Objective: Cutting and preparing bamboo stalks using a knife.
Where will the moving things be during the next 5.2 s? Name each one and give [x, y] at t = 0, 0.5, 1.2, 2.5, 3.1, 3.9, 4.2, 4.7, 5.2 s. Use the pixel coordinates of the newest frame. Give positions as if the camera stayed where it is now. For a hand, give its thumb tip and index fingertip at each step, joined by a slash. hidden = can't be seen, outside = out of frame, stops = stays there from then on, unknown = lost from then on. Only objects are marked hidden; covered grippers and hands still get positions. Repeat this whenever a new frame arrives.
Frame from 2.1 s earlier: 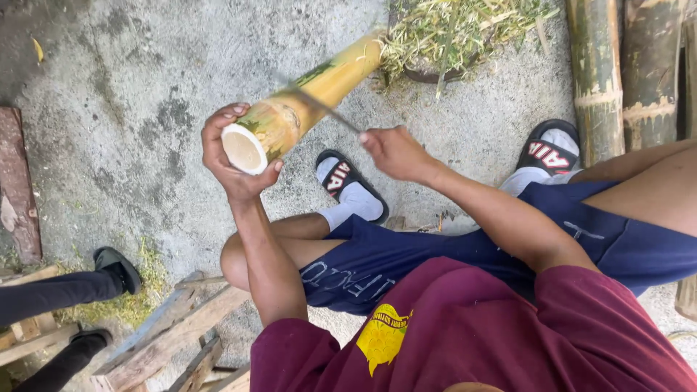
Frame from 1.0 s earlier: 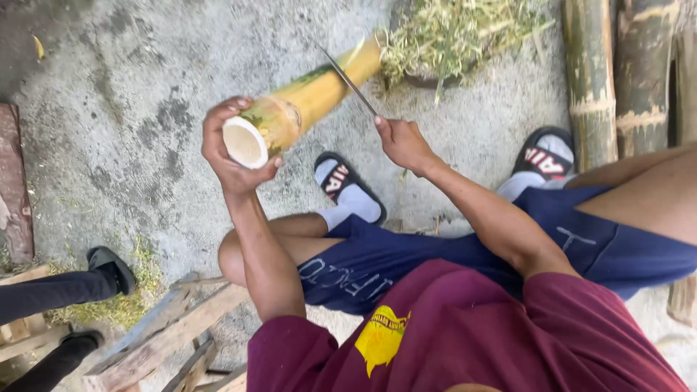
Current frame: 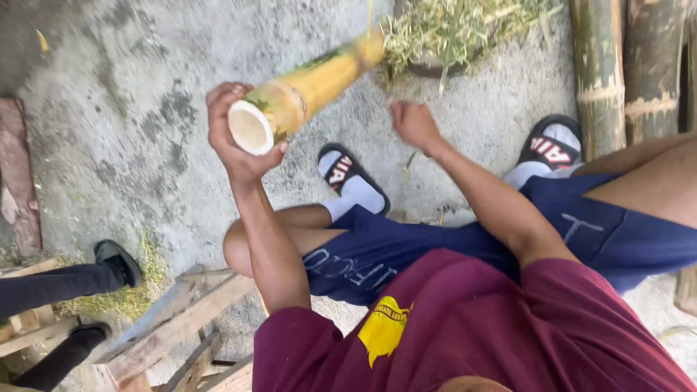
long knife: [374, 79] [401, 78] [346, 89] [341, 96] [306, 106] [373, 79] [346, 83] [347, 90] [359, 68]
left hand: [288, 140]/[243, 91] [271, 126]/[195, 88] [261, 120]/[204, 98] [279, 125]/[223, 90] [298, 133]/[238, 98] [291, 135]/[234, 99] [287, 132]/[230, 95] [286, 128]/[226, 91] [274, 123]/[216, 90]
right hand: [389, 102]/[396, 123] [414, 101]/[417, 122] [369, 108]/[374, 124] [369, 123]/[376, 142] [355, 138]/[361, 147] [391, 100]/[397, 125] [375, 114]/[383, 132] [373, 116]/[379, 135] [384, 97]/[390, 118]

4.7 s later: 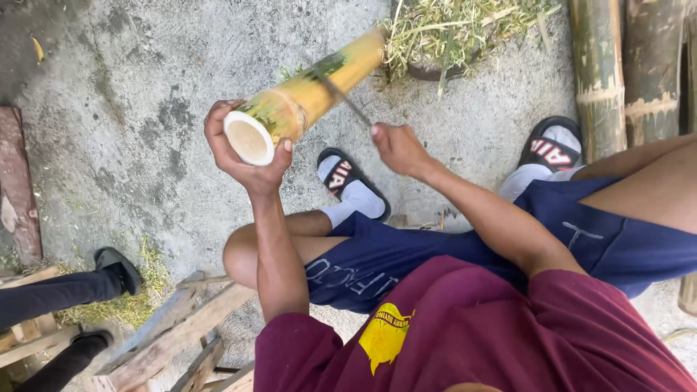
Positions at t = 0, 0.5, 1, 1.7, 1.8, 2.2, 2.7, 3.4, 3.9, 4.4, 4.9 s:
long knife: [347, 101] [359, 79] [368, 93] [367, 81] [389, 91] [405, 103] [356, 91] [331, 110] [352, 108] [359, 93] [316, 115]
left hand: [286, 141]/[227, 106] [274, 136]/[218, 105] [277, 128]/[219, 99] [284, 130]/[220, 101] [282, 129]/[218, 97] [271, 124]/[185, 106] [275, 123]/[210, 94] [294, 145]/[234, 106] [293, 147]/[233, 106] [282, 146]/[221, 103] [282, 142]/[222, 108]
right hand: [374, 126]/[379, 145] [385, 108]/[390, 128] [387, 117]/[389, 126] [386, 114]/[391, 127] [400, 115]/[403, 132] [410, 122]/[413, 140] [382, 125]/[384, 147] [367, 140]/[374, 155] [374, 128]/[382, 147] [381, 121]/[387, 145] [357, 146]/[365, 158]

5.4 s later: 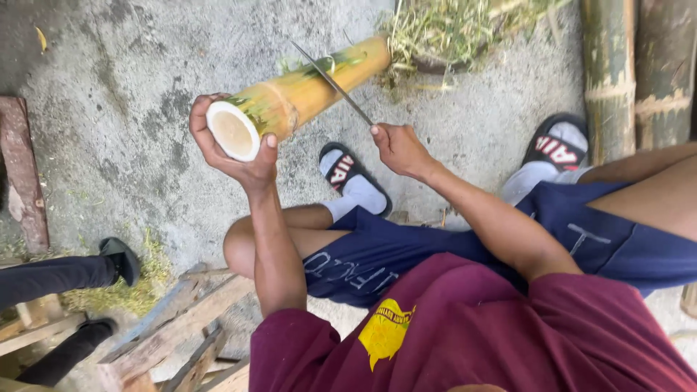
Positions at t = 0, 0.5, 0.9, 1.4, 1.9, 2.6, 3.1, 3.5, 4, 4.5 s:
short yellow-green bamboo tube: [302, 94] [304, 93] [304, 91] [305, 86] [305, 88] [301, 87] [300, 88] [304, 91] [289, 87] [290, 81]
long knife: [342, 93] [375, 79] [355, 83] [331, 95] [365, 83] [388, 78] [362, 88] [366, 90] [399, 86] [411, 116]
left hand: [269, 136]/[205, 99] [272, 133]/[210, 97] [270, 134]/[209, 95] [270, 131]/[209, 92] [271, 127]/[205, 94] [258, 125]/[197, 94] [258, 119]/[198, 95] [265, 121]/[205, 95] [247, 96]/[181, 86] [241, 79]/[172, 76]
right hand: [372, 126]/[381, 143] [394, 111]/[400, 132] [379, 118]/[388, 139] [368, 128]/[376, 146] [388, 113]/[395, 136] [404, 105]/[407, 128] [382, 116]/[388, 138] [387, 120]/[392, 134] [410, 115]/[413, 127] [417, 122]/[411, 145]

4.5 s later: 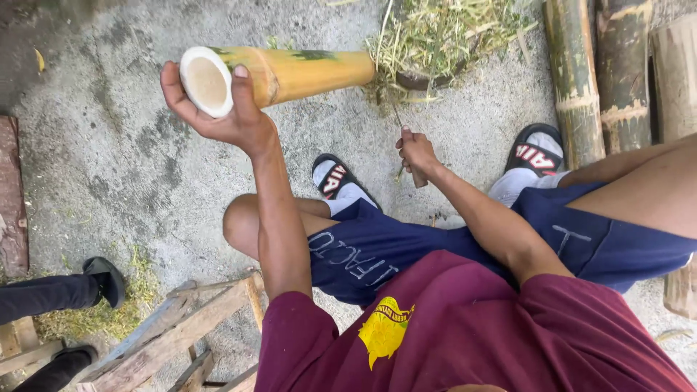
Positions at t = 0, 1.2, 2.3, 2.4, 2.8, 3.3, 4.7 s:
short yellow-green bamboo tube: [283, 76] [306, 79] [302, 76] [300, 78] [312, 78] [302, 79] [294, 69]
long knife: [399, 120] [345, 84] [389, 82] [365, 85] [338, 90] [336, 100] [342, 78]
left hand: [237, 73]/[169, 70] [287, 111]/[225, 90] [279, 108]/[218, 86] [279, 107]/[214, 90] [291, 107]/[229, 90] [276, 104]/[216, 93] [264, 93]/[203, 82]
right hand: [405, 125]/[400, 148] [372, 115]/[379, 133] [401, 101]/[406, 120] [386, 109]/[389, 130] [365, 126]/[369, 146] [368, 128]/[375, 147] [370, 119]/[377, 135]

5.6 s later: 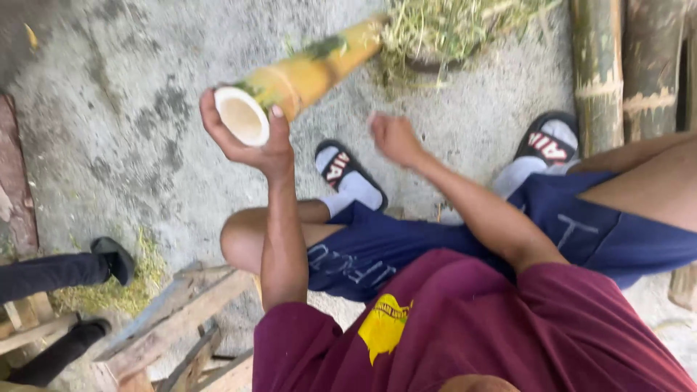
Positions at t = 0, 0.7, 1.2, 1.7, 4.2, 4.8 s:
short yellow-green bamboo tube: [302, 78] [297, 79] [299, 85] [294, 89] hidden [286, 43]
long knife: [348, 94] [361, 83] [359, 83] [383, 82] hidden [344, 67]
left hand: [273, 108]/[207, 95] [267, 107]/[203, 98] [269, 108]/[207, 97] [267, 113]/[204, 97] outside [318, 52]/[253, 6]
right hand: [369, 133]/[375, 144] [376, 124]/[380, 142] [385, 118]/[390, 134] [392, 104]/[401, 129] unknown

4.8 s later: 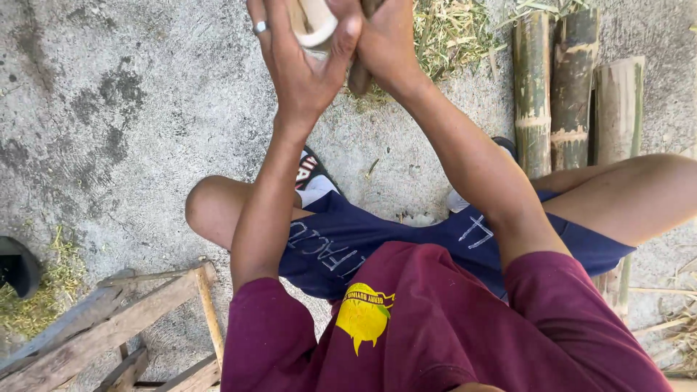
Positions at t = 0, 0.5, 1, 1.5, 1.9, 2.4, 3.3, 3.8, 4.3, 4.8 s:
short yellow-green bamboo tube: [318, 20] [313, 35] [319, 33] [316, 43] [311, 36] [313, 54] [315, 39] stops
long knife: [363, 54] [359, 76] [353, 61] [335, 89] [353, 77] [370, 81] [354, 76] [353, 72] [362, 71] [355, 74]
left hand: [356, 28]/outside [295, 51]/outside [309, 63]/[256, 23] [303, 69]/[249, 30] [295, 69]/[242, 31] [290, 71]/[239, 36] [293, 72]/[238, 41] [300, 68]/[241, 35] [291, 67]/[234, 35] [299, 70]/[245, 33]
right hand: outside/[348, 13] [386, 105]/[380, 114] [377, 99]/[379, 121] [371, 109]/[374, 127] [373, 101]/[377, 118] [384, 104]/[386, 123] [370, 108]/[374, 120] [373, 99]/[375, 119] stops

